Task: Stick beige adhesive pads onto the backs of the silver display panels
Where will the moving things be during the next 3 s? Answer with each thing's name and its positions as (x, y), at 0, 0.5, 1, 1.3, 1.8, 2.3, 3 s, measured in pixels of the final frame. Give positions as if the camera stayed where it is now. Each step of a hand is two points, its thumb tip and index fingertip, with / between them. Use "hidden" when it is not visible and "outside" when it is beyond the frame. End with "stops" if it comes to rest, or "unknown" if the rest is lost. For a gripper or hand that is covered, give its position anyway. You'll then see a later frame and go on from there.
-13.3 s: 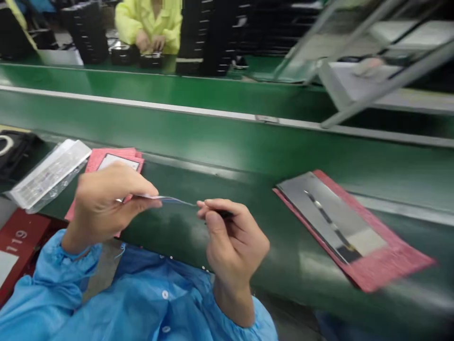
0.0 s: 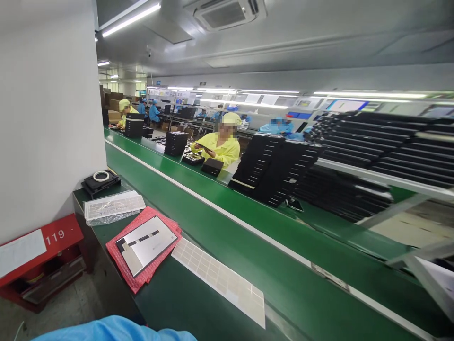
silver display panel on pink bubble bag: hidden (255, 324) (147, 240) (148, 240) (153, 239) (162, 229) (192, 201)
stack of panels and pink bubble bags: (145, 245) (145, 245) (145, 245) (145, 245) (150, 240) (164, 229) (191, 207)
black tweezers: hidden hidden hidden (169, 273) (168, 270) (196, 291) (225, 330)

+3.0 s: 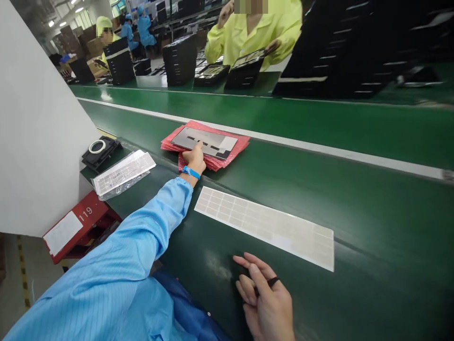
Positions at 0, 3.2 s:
silver display panel on pink bubble bag: (206, 143) (189, 139)
stack of panels and pink bubble bags: (206, 152) (189, 145)
left hand: (196, 139)/(197, 142) outside

